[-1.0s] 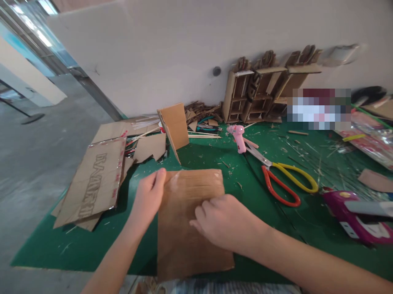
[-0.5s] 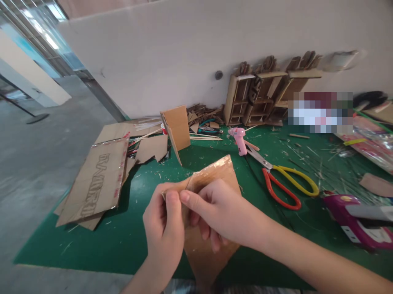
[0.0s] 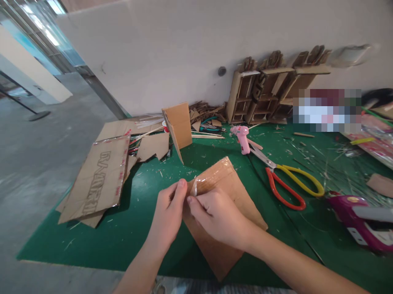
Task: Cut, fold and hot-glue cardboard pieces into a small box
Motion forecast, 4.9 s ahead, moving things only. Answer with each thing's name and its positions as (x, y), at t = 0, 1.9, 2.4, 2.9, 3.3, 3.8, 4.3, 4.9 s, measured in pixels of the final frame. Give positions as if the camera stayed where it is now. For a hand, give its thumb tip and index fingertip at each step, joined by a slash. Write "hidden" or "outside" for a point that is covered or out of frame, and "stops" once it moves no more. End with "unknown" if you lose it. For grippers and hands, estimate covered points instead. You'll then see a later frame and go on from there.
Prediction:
flat taped cardboard sheet: (222, 216) (206, 217) (206, 217) (206, 217) (205, 217) (213, 189) stops
L-shaped cardboard corner piece: (177, 129) (177, 129) (153, 136) (161, 136) (153, 123) (172, 131) (186, 136) (195, 136)
left hand: (185, 181)/(182, 202) (164, 167)/(163, 167) (152, 142)/(146, 142) (150, 140)/(146, 139) (150, 137)/(144, 134) (178, 153)/(171, 150) (184, 159)/(179, 163) (187, 157)/(186, 151)

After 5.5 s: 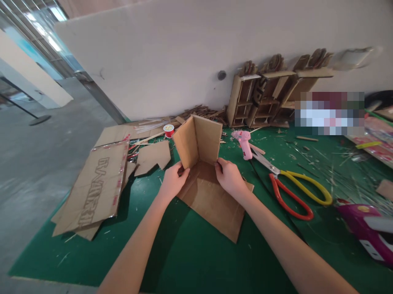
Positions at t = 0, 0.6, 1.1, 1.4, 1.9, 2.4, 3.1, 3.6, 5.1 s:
pale wooden pencil: (257, 149) (257, 149) (257, 149) (257, 149) (257, 149) (267, 135) (233, 175) (227, 176) (196, 182)
left hand: (190, 169)/(191, 166) (188, 170)/(187, 176) (189, 167)/(185, 176) (188, 167)/(184, 178) (188, 167)/(184, 177) (188, 168)/(184, 177) (188, 168)/(185, 176) (188, 168)/(186, 176) (187, 167)/(183, 173)
right hand: (217, 165)/(215, 170) (217, 165)/(214, 169) (217, 165)/(214, 170) (228, 166)/(227, 168) (261, 145)/(262, 148) (265, 139)/(265, 143) (224, 169)/(221, 168) (221, 173)/(218, 171) (193, 181)/(191, 181)

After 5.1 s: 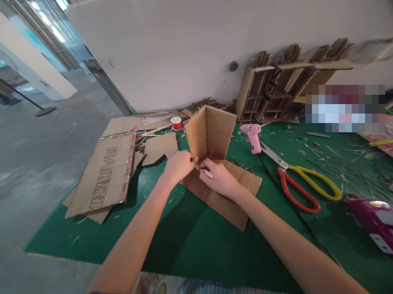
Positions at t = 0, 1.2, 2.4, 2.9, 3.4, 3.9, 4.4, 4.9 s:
pale wooden pencil: (205, 171) (213, 171) (239, 166) (238, 166) (245, 155) (236, 173) (229, 177) (230, 178)
right hand: (202, 171)/(199, 171) (210, 170)/(209, 173) (235, 163)/(229, 164) (235, 162)/(230, 164) (236, 156)/(236, 149) (230, 168)/(228, 170) (223, 174)/(223, 177) (224, 176)/(224, 179)

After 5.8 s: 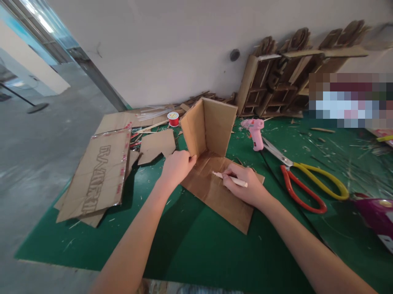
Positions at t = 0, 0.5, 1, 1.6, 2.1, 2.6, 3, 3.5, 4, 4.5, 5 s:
flat taped cardboard sheet: (220, 189) (220, 189) (220, 189) (223, 190) (222, 190) (228, 193) (222, 193) (263, 175) (214, 167) (199, 172) (195, 173)
L-shaped cardboard corner piece: (207, 127) (205, 127) (194, 116) (200, 117) (199, 114) (206, 105) stops
pale wooden pencil: (232, 179) (261, 166) (239, 148) (244, 150) stops
scissors with red and yellow handles: (299, 172) (299, 172) (299, 172) (299, 172) (299, 172) (299, 172) (299, 172) (299, 172) (299, 172) (299, 173) (340, 171)
left hand: (195, 157)/(188, 166) (195, 156)/(189, 166) (187, 145)/(183, 153) (189, 149)/(184, 153) (192, 141)/(186, 145) (203, 162)/(194, 156) (206, 190)/(198, 182) (194, 204)/(179, 184) (199, 198)/(191, 179) (185, 198)/(178, 182) (183, 193)/(177, 181)
right hand: (225, 176)/(226, 181) (253, 158)/(252, 163) (240, 160)/(237, 154) (237, 169)/(237, 163) (231, 172)/(233, 163) (233, 169)/(235, 166) (228, 170)/(239, 167) (257, 165)/(246, 158) (241, 201)/(235, 187) (304, 185)/(311, 181) (315, 174)/(317, 173)

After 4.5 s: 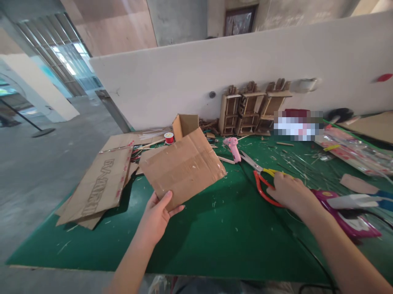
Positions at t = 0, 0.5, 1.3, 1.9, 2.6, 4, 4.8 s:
flat taped cardboard sheet: (183, 168) (181, 170) (166, 158) (172, 151) (174, 144) (181, 151) (182, 151)
scissors with red and yellow handles: (268, 176) (283, 168) (232, 194) (225, 182) (224, 179) (226, 184) (227, 184)
left hand: (173, 192)/(169, 182) (172, 190)/(168, 182) (163, 182)/(157, 174) (167, 175)/(161, 168) (172, 171)/(166, 164) (178, 179)/(174, 177) (178, 180)/(174, 177)
right hand: (271, 185)/(277, 182) (266, 170)/(272, 171) (222, 200)/(234, 203) (216, 189)/(226, 190) (216, 184)/(228, 187) (216, 187)/(227, 190) (219, 193)/(229, 191)

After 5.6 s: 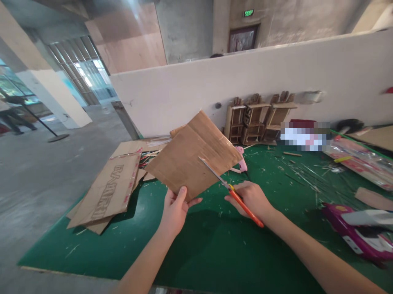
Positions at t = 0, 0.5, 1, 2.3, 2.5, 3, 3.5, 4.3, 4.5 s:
flat taped cardboard sheet: (193, 157) (190, 156) (165, 149) (225, 156) (206, 132) (189, 122) (194, 120) (200, 125) (200, 123)
scissors with red and yellow handles: (235, 194) (231, 193) (231, 193) (274, 170) (261, 168) (240, 181) stops
left hand: (185, 186)/(178, 175) (181, 184)/(177, 177) (161, 178)/(156, 172) (222, 174)/(219, 168) (207, 157)/(203, 149) (196, 147)/(189, 140) (197, 147)/(191, 139) (200, 153)/(197, 144) (201, 154)/(199, 145)
right hand: (225, 195)/(237, 202) (223, 202)/(233, 201) (226, 203)/(232, 197) (249, 166)/(246, 163) (239, 172)/(242, 173) (232, 187)/(231, 185) (231, 185)/(231, 186) (231, 185)/(235, 170) (233, 185)/(229, 171)

